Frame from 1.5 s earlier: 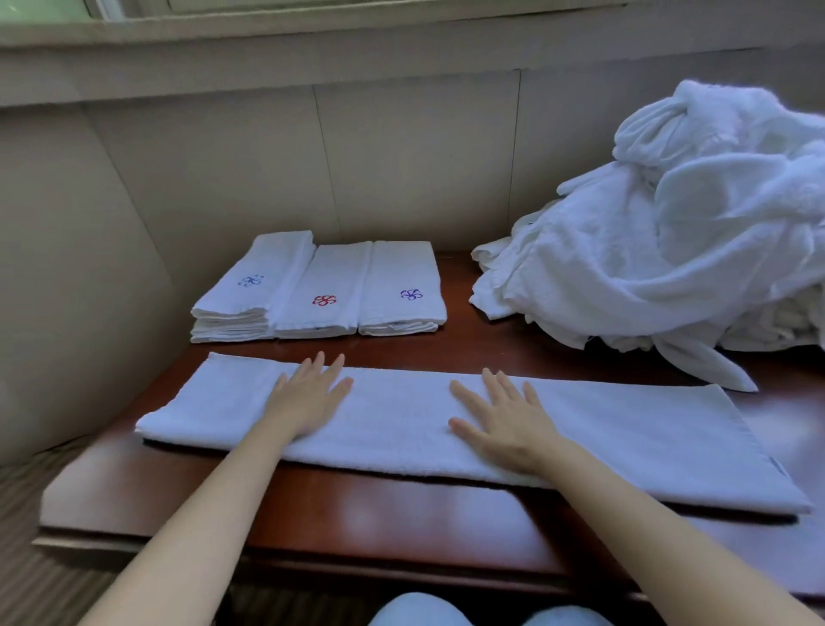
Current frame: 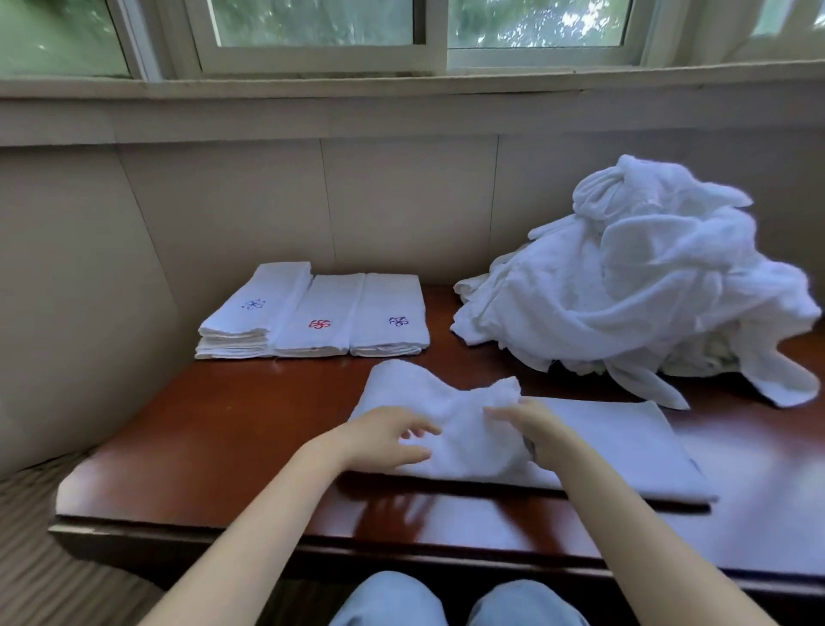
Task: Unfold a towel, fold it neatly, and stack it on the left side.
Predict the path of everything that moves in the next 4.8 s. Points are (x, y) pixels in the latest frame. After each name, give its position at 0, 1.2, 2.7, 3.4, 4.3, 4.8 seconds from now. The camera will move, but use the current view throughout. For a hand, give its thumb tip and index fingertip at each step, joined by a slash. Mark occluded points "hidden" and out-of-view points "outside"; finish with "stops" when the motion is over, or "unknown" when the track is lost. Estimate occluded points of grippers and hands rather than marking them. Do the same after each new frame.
white towel with red flower emblem: (516, 439) (536, 443) (503, 434) (506, 429) (501, 433) (514, 444)
left hand: (429, 448)/(442, 429) (527, 418)/(514, 390) (459, 416)/(462, 414) (407, 359)/(406, 363) (409, 419)/(374, 374) (425, 408)/(412, 406)
right hand: (482, 403)/(485, 414) (551, 418)/(554, 395) (591, 366)/(581, 361) (507, 401)/(518, 381) (514, 406)/(516, 381) (626, 428)/(674, 424)

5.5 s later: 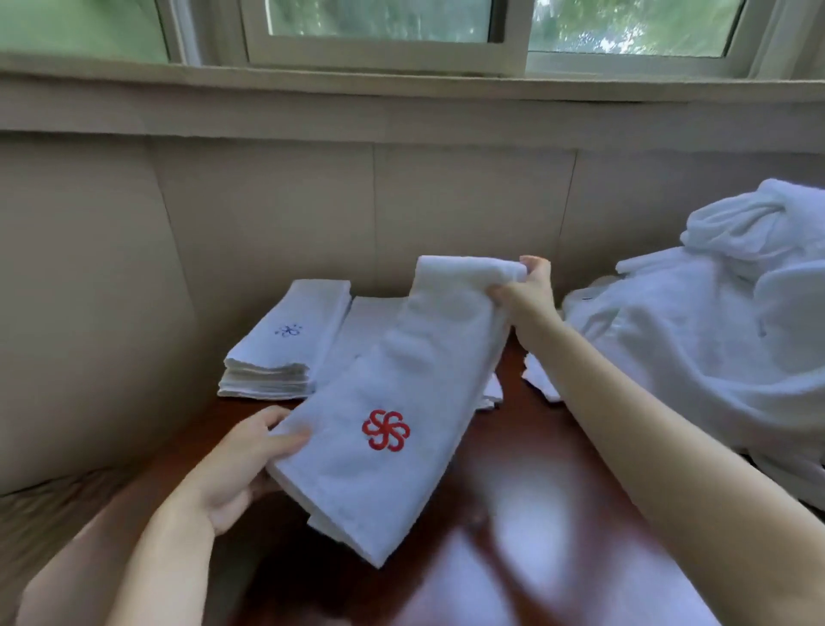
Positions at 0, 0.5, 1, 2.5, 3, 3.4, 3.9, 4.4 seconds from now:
white towel with red flower emblem: (410, 394) (371, 348) (371, 337) (371, 328) stops
white towel with blue flower emblem: hidden hidden (389, 285) (759, 272) outside outside (494, 507) (462, 516)
left hand: (327, 441)/(321, 426) (324, 360)/(309, 365) (331, 353)/(319, 358) (786, 280)/(813, 220) outside (798, 305)/(821, 334) (328, 573)/(315, 553) (446, 588)/(448, 539)
right hand: (487, 284)/(513, 260) (397, 310)/(412, 308) (407, 307)/(406, 295) outside outside (809, 392)/outside (638, 502)/(587, 431) (536, 537)/(541, 540)

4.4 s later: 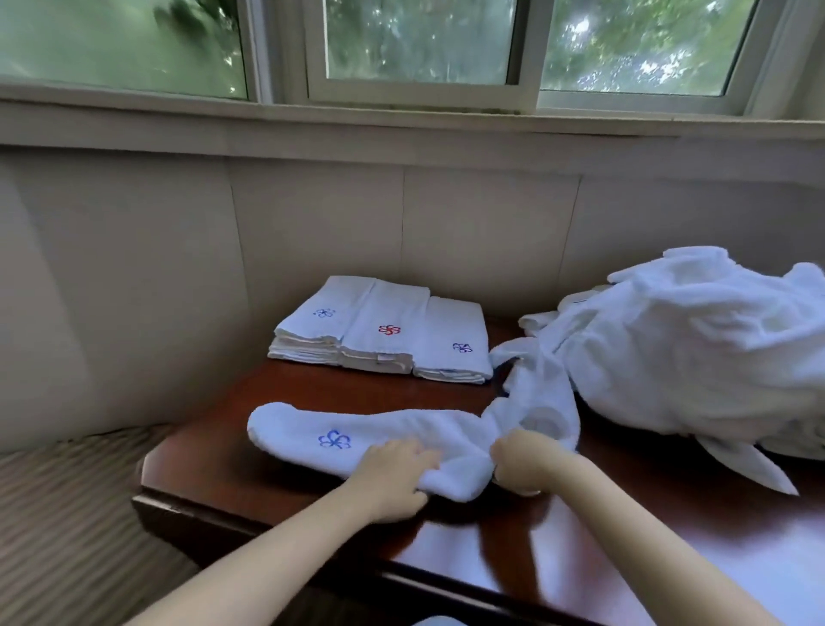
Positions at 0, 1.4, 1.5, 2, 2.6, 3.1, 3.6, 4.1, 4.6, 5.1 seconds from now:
white towel with blue flower emblem: (445, 445) (500, 420) (512, 411) (538, 276) (498, 480) (503, 526) (484, 521) (471, 485) (481, 504) (500, 501)
left hand: (427, 491)/(433, 463) (344, 298)/(350, 301) (352, 287)/(374, 281) (335, 143)/(327, 123) (419, 485)/(413, 454) (417, 452)/(411, 448) (357, 393)/(329, 401) (325, 359)/(336, 351) (310, 421)/(336, 405) (322, 420)/(335, 417)
right hand: (497, 462)/(503, 469) (682, 356)/(662, 349) (708, 345)/(687, 341) (747, 212)/(760, 174) (618, 488)/(614, 489) (604, 480)/(602, 488) (560, 427)/(563, 419) (572, 394)/(564, 379) (551, 491)/(541, 481) (581, 510)/(551, 468)

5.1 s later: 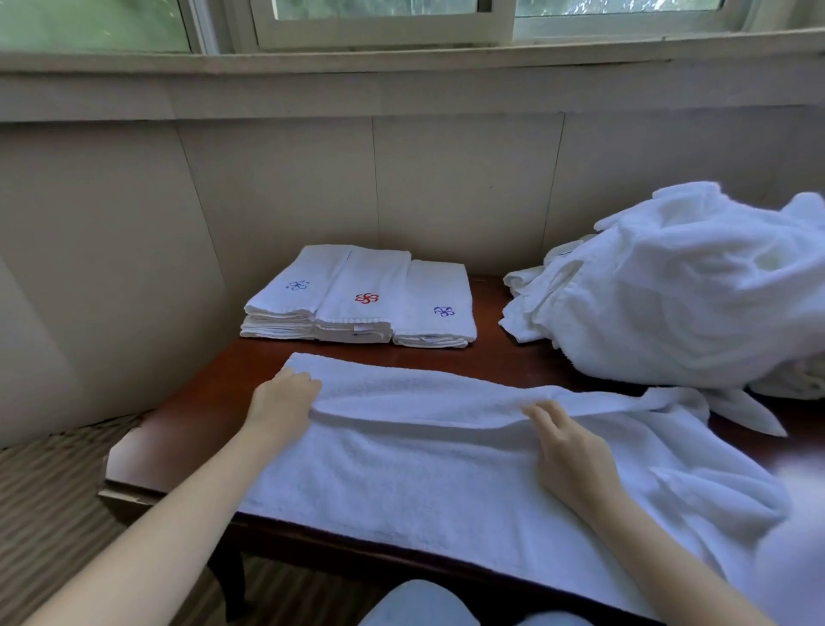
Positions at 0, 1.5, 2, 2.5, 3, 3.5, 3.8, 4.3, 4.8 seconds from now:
white towel with blue flower emblem: (483, 465) (549, 485) (539, 487) (537, 475) (541, 476) (534, 475) (512, 474) stops
left hand: (294, 398)/(309, 393) (588, 415)/(574, 409) (605, 464)/(585, 414) (591, 451)/(566, 403) (590, 448)/(567, 402) (591, 448)/(565, 398) (587, 444)/(563, 400) (438, 397)/(423, 368) (333, 398)/(319, 367)
right hand: (563, 468)/(532, 429) (821, 423)/(806, 420) outside (810, 444)/outside (808, 440)/(812, 443) outside (672, 413)/(682, 402) (657, 423)/(679, 405) (518, 411)/(519, 397)

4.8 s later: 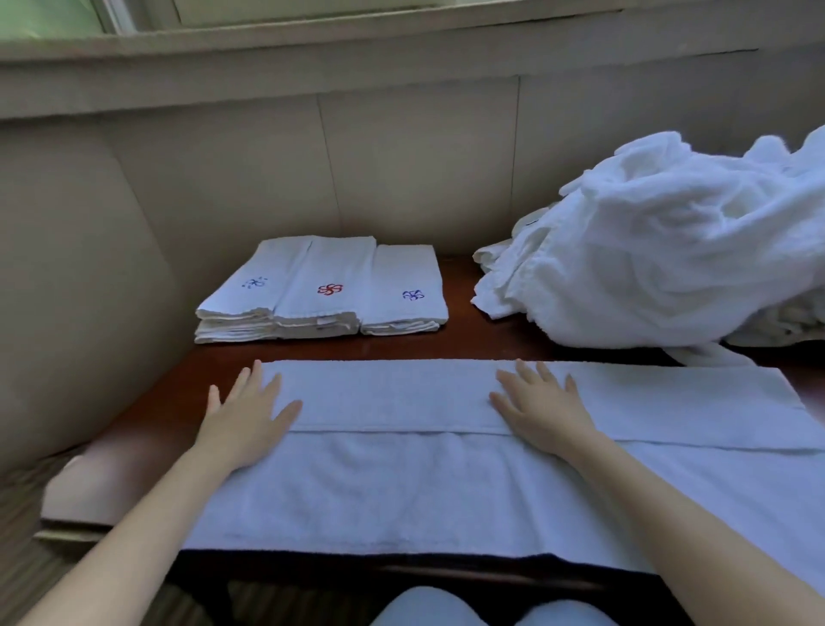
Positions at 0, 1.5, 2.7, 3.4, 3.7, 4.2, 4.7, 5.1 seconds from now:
white towel with blue flower emblem: (458, 452) (448, 397) (507, 431) (514, 422) (528, 428) (545, 429) (625, 413) (669, 441)
left hand: (298, 399)/(281, 367) (259, 373)/(250, 346) (449, 374)/(460, 388) (448, 375)/(467, 371) (399, 362)/(381, 344) (364, 351)/(346, 325) (529, 384)/(528, 353) (549, 410)/(496, 370)
right hand: (496, 390)/(496, 375) (455, 357)/(489, 363) outside (519, 404)/(539, 380) (500, 402)/(497, 383) (470, 377)/(471, 402) (696, 349)/(704, 360) (821, 431)/outside

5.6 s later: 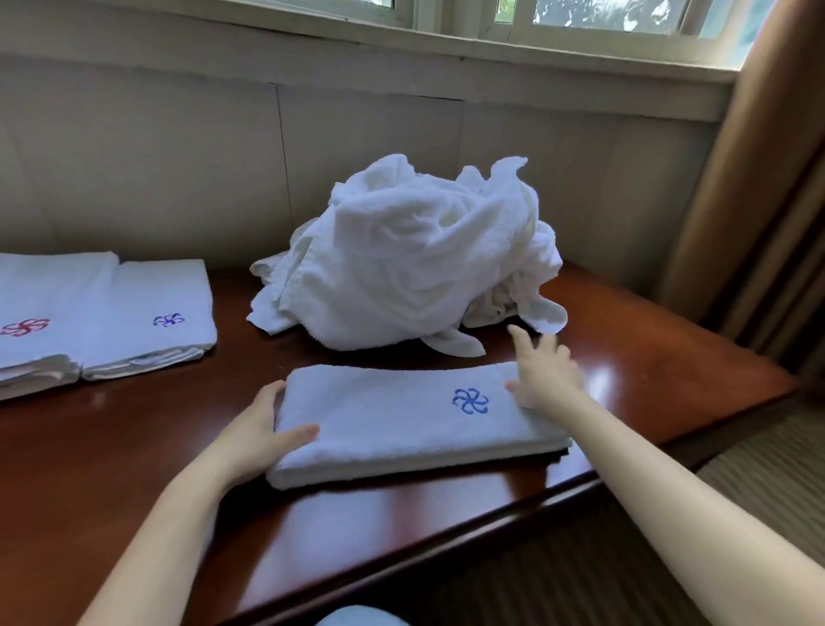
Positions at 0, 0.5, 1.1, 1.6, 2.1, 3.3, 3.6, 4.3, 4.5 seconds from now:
white towel with blue flower emblem: (419, 419) (414, 420) (341, 466) (292, 457) (196, 460) (142, 291) (132, 284) (151, 270) (151, 270)
left hand: (317, 427)/(285, 379) (330, 421)/(315, 380) (250, 387)/(249, 390) (238, 398)/(230, 378) (167, 406)/(175, 356) (77, 329)/(98, 319) (102, 353)/(131, 321) (399, 248)/(410, 185) (417, 258)/(443, 199)
right hand: (504, 377)/(518, 327) (434, 395)/(433, 370) (364, 429)/(375, 400) (315, 401)/(305, 387) (253, 405)/(248, 347) (183, 297)/(199, 283) (165, 320)/(185, 326) (444, 225)/(448, 189) (463, 267)/(463, 261)

